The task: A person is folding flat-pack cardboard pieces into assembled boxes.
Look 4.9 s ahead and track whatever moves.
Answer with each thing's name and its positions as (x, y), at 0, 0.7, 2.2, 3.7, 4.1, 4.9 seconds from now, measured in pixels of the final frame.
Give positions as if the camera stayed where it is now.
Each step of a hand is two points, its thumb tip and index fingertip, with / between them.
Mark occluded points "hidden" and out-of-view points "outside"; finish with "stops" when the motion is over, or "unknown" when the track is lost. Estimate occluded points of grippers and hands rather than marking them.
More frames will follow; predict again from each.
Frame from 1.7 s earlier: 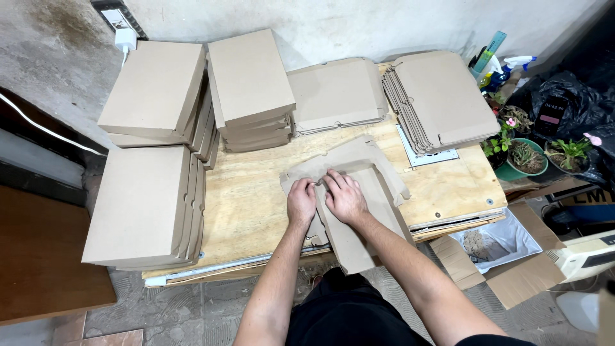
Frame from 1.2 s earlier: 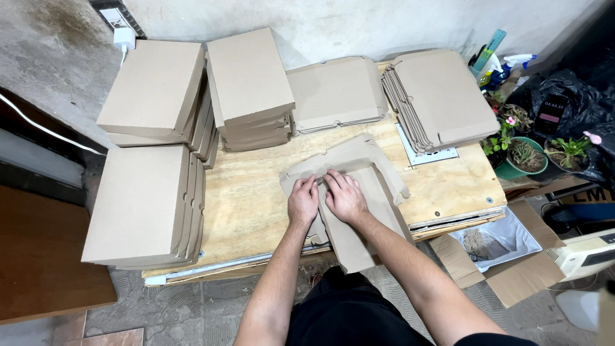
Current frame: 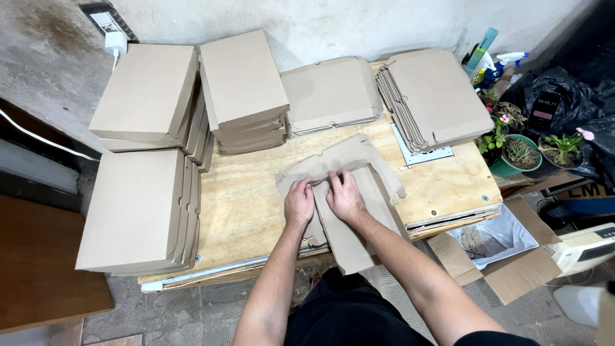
brown cardboard box tray: (359, 219) (363, 217) (340, 90) stops
brown cardboard box lid with foldable flaps: (332, 162) (332, 162) (353, 181) (358, 237) (357, 239) (360, 234)
left hand: (309, 184)/(311, 178) (314, 182)/(310, 182) (337, 153)/(326, 140) (310, 189)/(311, 183) (314, 189)/(317, 183) (312, 191)/(310, 185)
right hand: (329, 191)/(329, 174) (385, 180)/(390, 172) (392, 167)/(392, 160) (338, 202)/(327, 188) (337, 201)/(327, 187) (346, 190)/(349, 177)

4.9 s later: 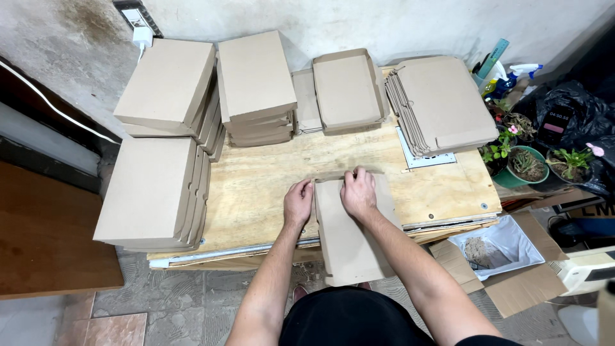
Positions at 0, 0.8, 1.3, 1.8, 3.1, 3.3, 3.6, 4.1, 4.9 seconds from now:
brown cardboard box lid with foldable flaps: (354, 229) (367, 203) (366, 201) (366, 201) (367, 203) (367, 204) (369, 205) (352, 202) (357, 209)
right hand: (345, 187)/(348, 174) (314, 209)/(312, 198) (322, 196)/(320, 174) (321, 195)/(322, 173) (333, 185)/(344, 166) (352, 180)/(359, 168) (346, 180)/(349, 177) (317, 207)/(315, 200) (319, 189)/(313, 169)

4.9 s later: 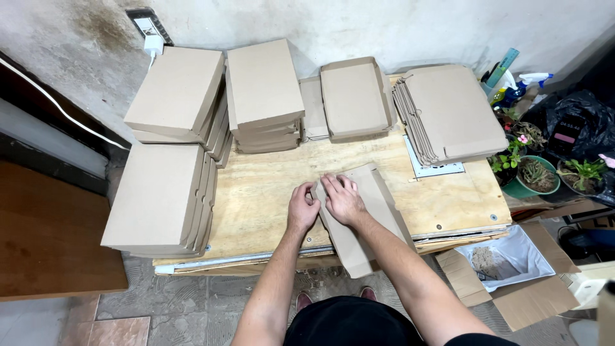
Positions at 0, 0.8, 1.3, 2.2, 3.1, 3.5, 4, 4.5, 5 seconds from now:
brown cardboard box lid with foldable flaps: (365, 218) (362, 220) (366, 219) (363, 220) (372, 218) (371, 218) (373, 217) (369, 212) (362, 198)
right hand: (327, 198)/(322, 177) (325, 198)/(323, 188) (326, 198)/(325, 187) (356, 190)/(369, 185) (333, 202)/(327, 194) (334, 204)/(328, 193) (334, 205)/(331, 195) (342, 190)/(342, 177) (410, 176)/(414, 167)

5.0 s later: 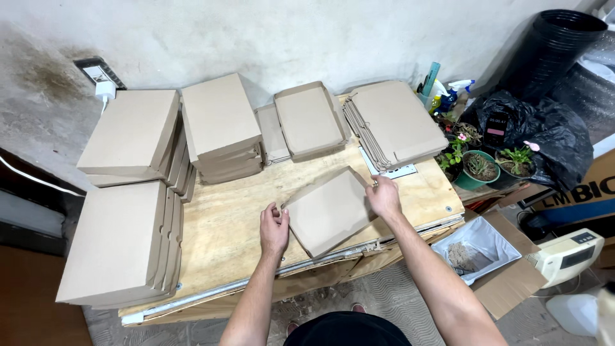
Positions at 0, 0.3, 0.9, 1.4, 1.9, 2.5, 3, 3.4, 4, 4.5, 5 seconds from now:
brown cardboard box tray: (309, 120) (309, 120) (309, 120) (311, 119) (330, 120) (336, 151) (323, 175) (327, 182) (322, 194) (318, 198) (317, 198)
brown cardboard box lid with foldable flaps: (329, 210) (327, 209) (331, 202) (330, 198) (327, 201) (333, 235) stops
left hand: (285, 210)/(275, 203) (288, 218)/(277, 206) (291, 222)/(287, 212) (288, 221)/(285, 211) (285, 222)/(283, 213) (276, 182)/(262, 170) (281, 187)/(266, 172) (285, 197)/(270, 177) (280, 209)/(270, 197) (279, 215)/(271, 207) (288, 228)/(275, 218)
right hand: (368, 183)/(371, 175) (364, 195)/(367, 197) (346, 162)/(347, 157) (340, 146)/(342, 139) (361, 150)/(367, 145) (387, 160)/(396, 147) (378, 180)/(382, 162) (380, 181)/(382, 164) (369, 184)/(373, 172) (365, 198)/(367, 187) (358, 215)/(366, 195)

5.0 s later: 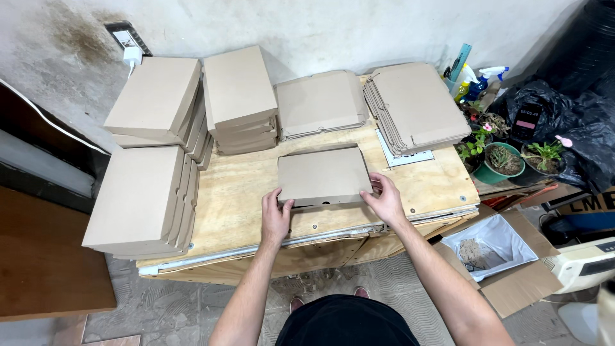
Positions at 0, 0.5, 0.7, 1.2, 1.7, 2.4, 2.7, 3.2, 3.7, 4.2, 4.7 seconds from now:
brown cardboard box lid with foldable flaps: (327, 205) (327, 205) (327, 205) (327, 205) (327, 205) (327, 205) (327, 205) (327, 205) (327, 205) (349, 188) (332, 196)
left hand: (292, 199)/(281, 189) (294, 200)/(282, 193) (296, 204)/(285, 195) (296, 205)/(285, 201) (297, 208)/(286, 206) (350, 197)/(344, 177) (363, 192)/(373, 177) (362, 190)/(371, 178) (360, 192)/(367, 184) (324, 191)/(321, 182) (291, 199)/(281, 180)
right hand: (362, 193)/(372, 175) (365, 188)/(373, 175) (365, 185)/(372, 172) (367, 186)/(374, 173) (367, 190)/(373, 177) (373, 190)/(374, 181) (374, 187)/(374, 180) (374, 185)/(374, 181) (376, 189)/(373, 184) (372, 184)/(371, 184) (374, 189)/(372, 172)

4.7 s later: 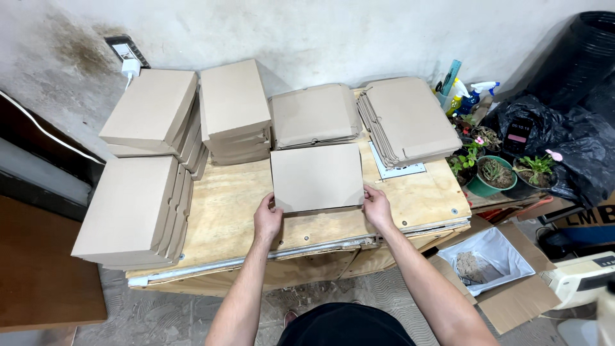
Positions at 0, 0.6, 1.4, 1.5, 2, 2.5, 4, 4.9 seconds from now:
brown cardboard box tray: (317, 177) (342, 222) hidden hidden hidden hidden hidden hidden
brown cardboard box lid with foldable flaps: (318, 209) (346, 194) (275, 174) (268, 171) (229, 130) (227, 93) stops
left hand: (282, 210)/(272, 192) (297, 188)/(291, 185) (240, 199)/(216, 181) (233, 196)/(210, 178) (202, 161)/(187, 152) (219, 133)/(196, 135) (304, 190)/(304, 186) (404, 144)/(394, 135)
right hand: (365, 201)/(363, 185) (381, 184)/(388, 176) (327, 173)/(338, 160) (314, 174)/(332, 156) (274, 136)/(290, 120) (247, 129)/(257, 103) (320, 179)/(319, 179) (429, 158)/(425, 158)

